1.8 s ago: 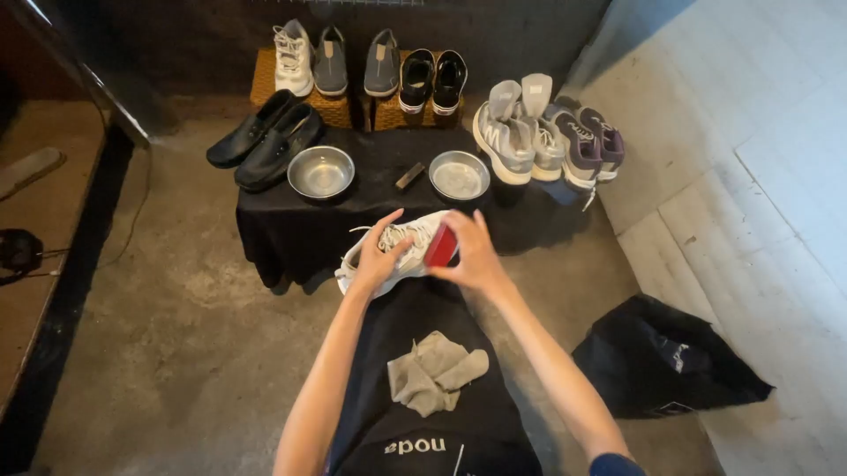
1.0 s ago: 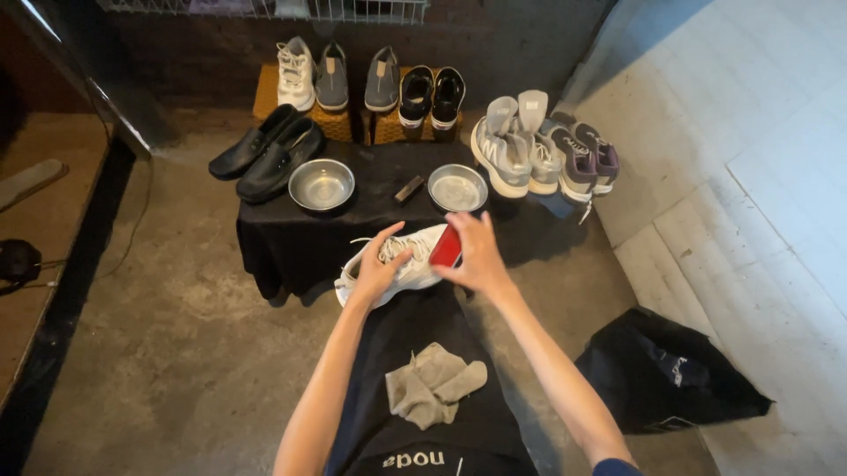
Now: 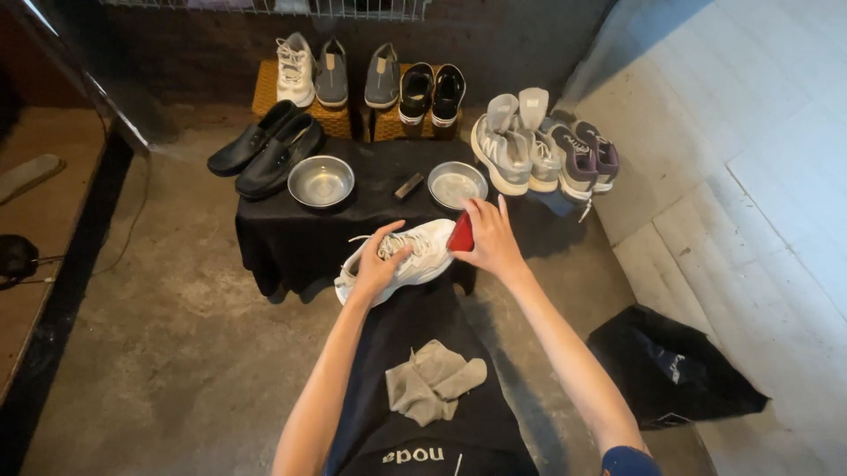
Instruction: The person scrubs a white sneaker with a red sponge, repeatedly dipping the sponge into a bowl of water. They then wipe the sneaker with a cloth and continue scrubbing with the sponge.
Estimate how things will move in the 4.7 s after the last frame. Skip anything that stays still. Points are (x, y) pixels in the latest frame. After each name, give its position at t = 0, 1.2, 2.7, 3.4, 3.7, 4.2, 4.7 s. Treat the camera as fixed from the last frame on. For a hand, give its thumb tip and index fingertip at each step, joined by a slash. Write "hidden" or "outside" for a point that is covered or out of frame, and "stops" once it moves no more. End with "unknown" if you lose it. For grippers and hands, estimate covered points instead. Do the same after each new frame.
red scrubbing sponge: (461, 235) (409, 278) (411, 276) (430, 257) (415, 268) (444, 237) (465, 186)
left hand: (413, 248)/(402, 217) (410, 246)/(400, 215) (407, 236)/(384, 204) (399, 250)/(400, 225) (396, 250)/(395, 230) (390, 254)/(387, 233) (383, 257)/(375, 242)
right hand: (454, 257)/(461, 199) (390, 305)/(417, 251) (389, 304)/(414, 244) (407, 278)/(447, 234) (394, 293)/(427, 240) (421, 258)/(458, 208) (451, 192)/(481, 167)

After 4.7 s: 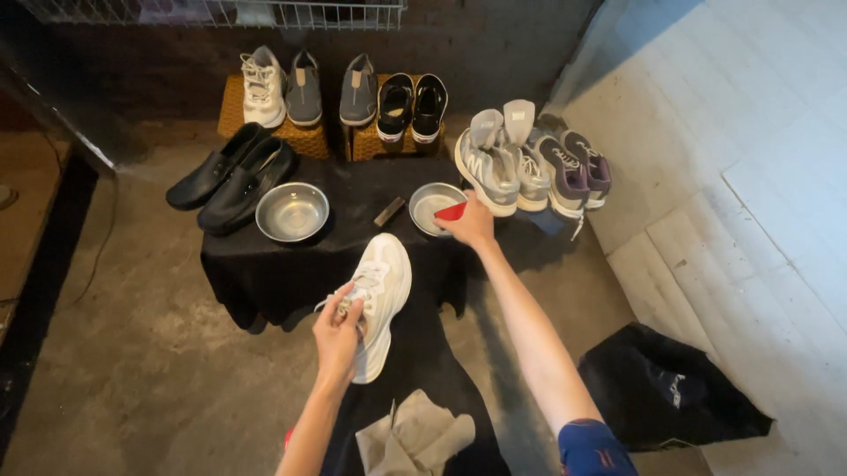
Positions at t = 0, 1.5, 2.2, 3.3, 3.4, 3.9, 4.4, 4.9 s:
red scrubbing sponge: (450, 213) (439, 207) (442, 210) (442, 211) (449, 202) (453, 206) (446, 208) (401, 321)
right hand: (435, 221)/(466, 192) (424, 215)/(454, 190) (426, 220)/(454, 193) (428, 221)/(456, 187) (430, 209)/(463, 181) (437, 210)/(469, 188) (429, 214)/(460, 186) (389, 354)/(401, 291)

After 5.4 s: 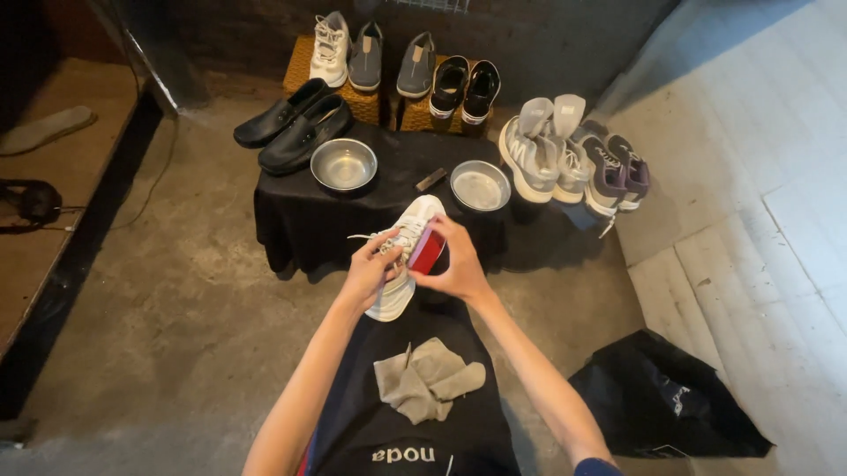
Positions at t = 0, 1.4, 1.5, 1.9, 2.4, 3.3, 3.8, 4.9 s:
red scrubbing sponge: (426, 251) (423, 269) (407, 297) (404, 293) (424, 260) (397, 294) (420, 271) (428, 264)
right hand: (407, 275)/(429, 224) (402, 295)/(425, 250) (393, 327)/(398, 285) (390, 326)/(399, 279) (402, 283)/(426, 235) (372, 316)/(407, 270) (393, 285)/(439, 252) (401, 277)/(443, 247)

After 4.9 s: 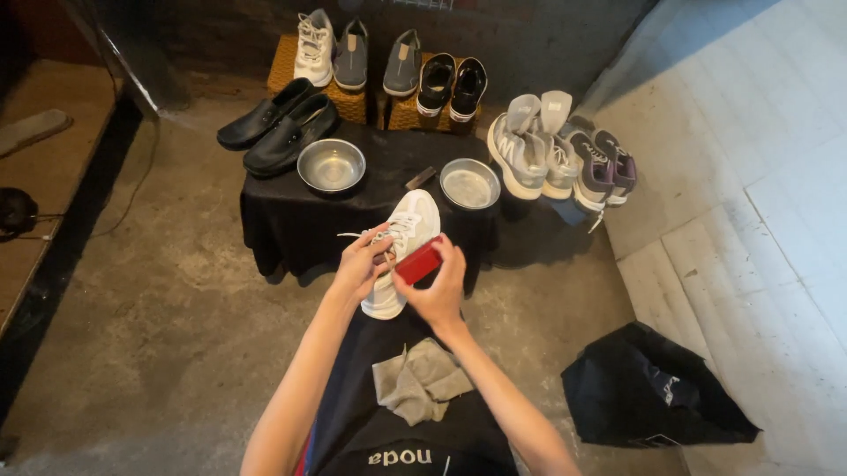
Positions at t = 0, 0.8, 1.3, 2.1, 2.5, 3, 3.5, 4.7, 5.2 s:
red scrubbing sponge: (418, 263) (385, 300) (422, 258) (421, 257) (412, 264) (424, 244) (418, 272) (422, 261) (410, 283)
right hand: (392, 277)/(433, 245) (360, 320)/(394, 278) (397, 277)/(435, 238) (400, 274)/(434, 234) (387, 285)/(422, 237) (397, 263)/(436, 219) (391, 290)/(420, 250) (403, 285)/(418, 236) (391, 316)/(401, 263)

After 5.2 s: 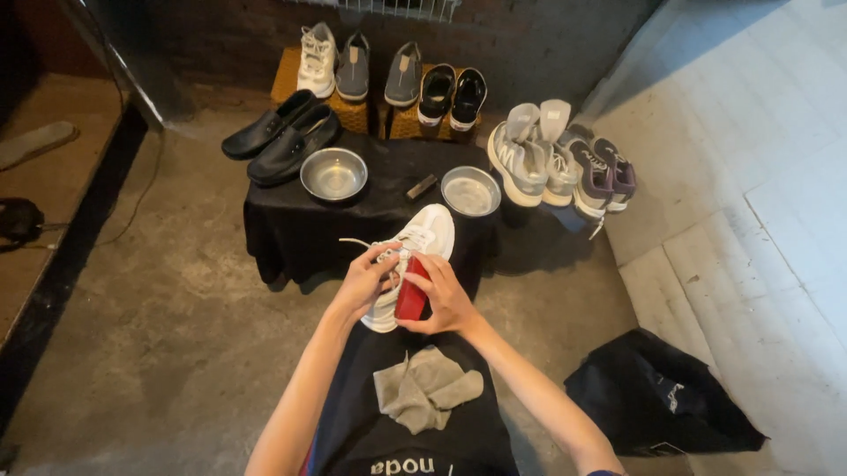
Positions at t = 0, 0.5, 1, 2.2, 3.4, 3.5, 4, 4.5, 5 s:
red scrubbing sponge: (412, 291) (422, 283) (439, 249) (425, 261) (414, 280) (427, 254) (433, 246) (428, 257) (412, 282)
left hand: (401, 255)/(401, 243) (403, 256)/(403, 245) (410, 261)/(400, 236) (398, 259)/(387, 235) (402, 259)/(394, 234) (400, 258)/(392, 234) (397, 255)/(386, 229) stops
right hand: (393, 324)/(402, 271) (405, 316)/(413, 266) (419, 269)/(443, 221) (404, 290)/(423, 237) (394, 315)/(402, 260) (406, 280)/(423, 229) (412, 266)/(434, 220) (406, 277)/(429, 228) (391, 313)/(405, 258)

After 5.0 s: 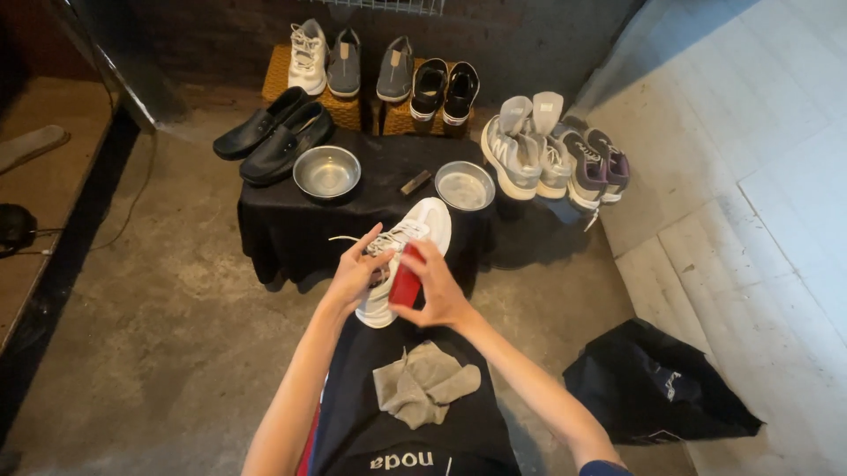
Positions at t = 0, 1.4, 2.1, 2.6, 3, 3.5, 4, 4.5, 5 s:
red scrubbing sponge: (406, 278) (408, 279) (421, 259) (417, 270) (423, 250) (400, 284) (417, 252) (411, 268) (386, 301)
right hand: (385, 309)/(398, 254) (388, 306)/(406, 253) (398, 281)/(424, 233) (394, 291)/(416, 243) (400, 271)/(432, 227) (374, 309)/(409, 256) (388, 275)/(431, 225) (385, 286)/(425, 241) (361, 321)/(395, 283)

